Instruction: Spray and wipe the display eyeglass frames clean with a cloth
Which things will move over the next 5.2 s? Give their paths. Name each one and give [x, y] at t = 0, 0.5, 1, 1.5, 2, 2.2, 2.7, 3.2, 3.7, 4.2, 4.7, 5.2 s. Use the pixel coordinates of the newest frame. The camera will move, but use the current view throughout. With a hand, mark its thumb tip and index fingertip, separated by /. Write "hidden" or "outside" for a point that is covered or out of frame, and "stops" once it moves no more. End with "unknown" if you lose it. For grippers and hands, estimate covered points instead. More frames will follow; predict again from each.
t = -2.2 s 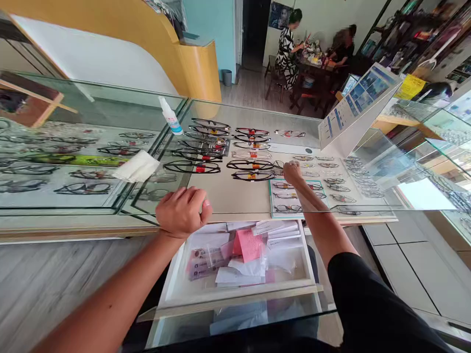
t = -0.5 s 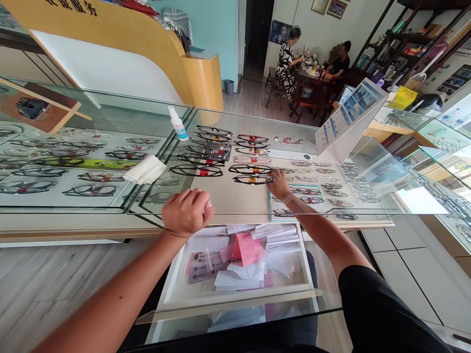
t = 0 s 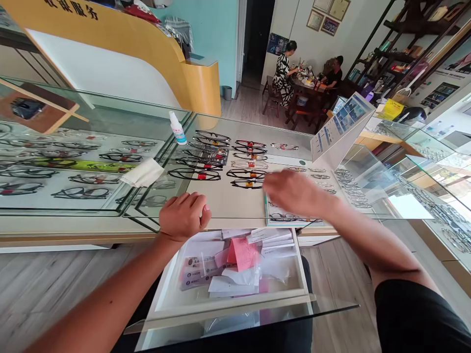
thin light-framed eyeglasses: [284, 146] [284, 146] [281, 148] [260, 259] [277, 176] [277, 170] [277, 172] [278, 172] [279, 176] stops
left hand: [203, 205]/[203, 208] [204, 204]/[204, 208] [204, 203]/[202, 206] [205, 200]/[205, 202] [204, 202]/[202, 204] [202, 205]/[203, 206] [198, 210]/[203, 206] [199, 207]/[201, 206] [205, 200]/[204, 202] [242, 179]/[244, 176] [248, 177]/[246, 176] [247, 184]/[245, 180]
right hand: [267, 194]/[265, 196] [287, 153]/[283, 151] [287, 156]/[283, 151] [271, 294]/[264, 262] [263, 184]/[271, 173] [267, 173]/[275, 168] [272, 170]/[273, 172] [270, 173]/[270, 171] [247, 245]/[250, 247] [325, 184]/[319, 189] [322, 186]/[320, 189] [313, 183]/[321, 177]

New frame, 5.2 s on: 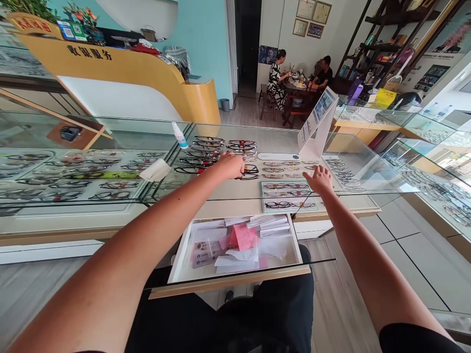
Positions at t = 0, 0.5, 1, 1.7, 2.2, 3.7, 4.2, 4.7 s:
two black eyeglasses with yellow and orange tags: [245, 172] [252, 204] [248, 211] [248, 204] stops
two eyeglasses, clear pink and brown: [247, 157] [247, 157] [247, 157] [247, 157] [247, 157] [246, 156] [246, 157] [265, 240]
left hand: [242, 178]/[240, 175] [242, 209]/[244, 209] [243, 215]/[244, 218] [248, 209]/[244, 211] [251, 205]/[248, 197] [242, 161]/[239, 161] [241, 165]/[238, 162] [255, 255]/[248, 255]

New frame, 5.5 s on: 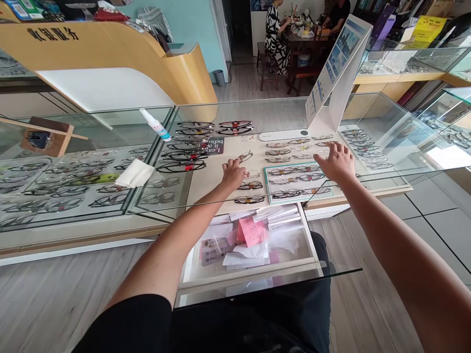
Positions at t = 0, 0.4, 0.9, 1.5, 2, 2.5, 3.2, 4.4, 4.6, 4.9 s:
two dark red-black eyeglasses: [235, 127] [235, 127] [235, 127] [235, 127] [235, 127] [235, 127] [238, 127] [258, 162] [282, 232] [269, 233]
left hand: [245, 175]/[245, 176] [248, 175]/[248, 178] [251, 175]/[247, 174] [245, 162]/[250, 160] [247, 163]/[253, 160] [264, 216]/[263, 222] [230, 124]/[231, 126] [253, 175]/[246, 174] [271, 243]/[262, 241] [268, 243]/[261, 239]

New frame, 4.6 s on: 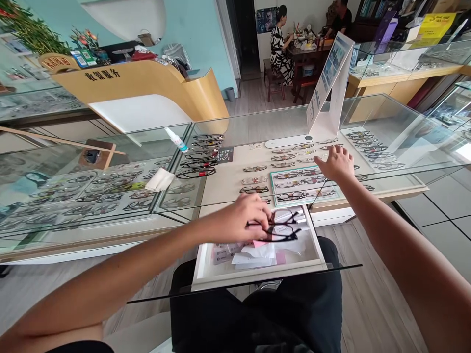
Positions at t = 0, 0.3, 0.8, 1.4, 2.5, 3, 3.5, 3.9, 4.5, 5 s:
two dark red-black eyeglasses: [278, 225] [271, 230] [254, 174] [253, 151] [256, 155] [256, 156] [254, 159] stops
left hand: [270, 236]/[263, 235] [271, 240]/[265, 237] [249, 183]/[249, 184] [252, 158]/[253, 161] [250, 152]/[255, 150] [252, 154]/[255, 155] [264, 161]/[268, 155] [283, 222]/[290, 205] [197, 178]/[196, 179] [199, 174]/[200, 175]

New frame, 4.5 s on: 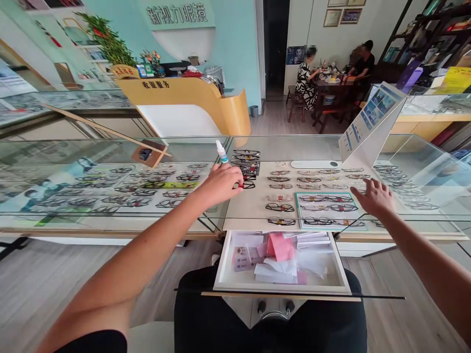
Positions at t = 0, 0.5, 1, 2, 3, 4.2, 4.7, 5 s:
two black eyeglasses with red tags: [243, 181] [242, 180] [240, 182] [259, 248] [249, 213] stops
left hand: [242, 188]/[241, 188] [239, 183]/[238, 184] [239, 189]/[237, 185] [258, 259]/[254, 256] [249, 219]/[247, 220] [248, 208]/[251, 203] [251, 206]/[253, 206] [257, 217]/[257, 219]

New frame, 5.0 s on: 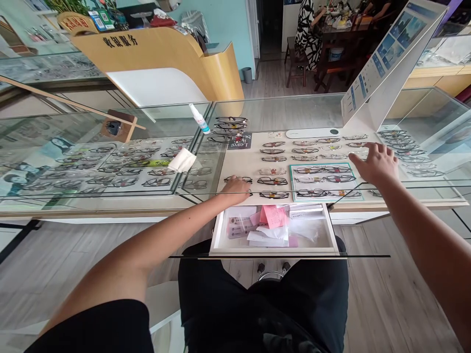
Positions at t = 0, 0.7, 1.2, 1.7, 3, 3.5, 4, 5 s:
two dark thin-rimmed eyeglasses: [227, 135] [228, 137] [227, 137] [230, 137] [274, 221] [246, 171] [239, 164] [242, 163]
left hand: [247, 192]/[247, 194] [232, 140]/[226, 140] [224, 137]/[224, 136] [223, 140]/[223, 139] [268, 227]/[266, 228] [245, 179]/[247, 180] [237, 169]/[240, 171] [237, 158]/[242, 157]

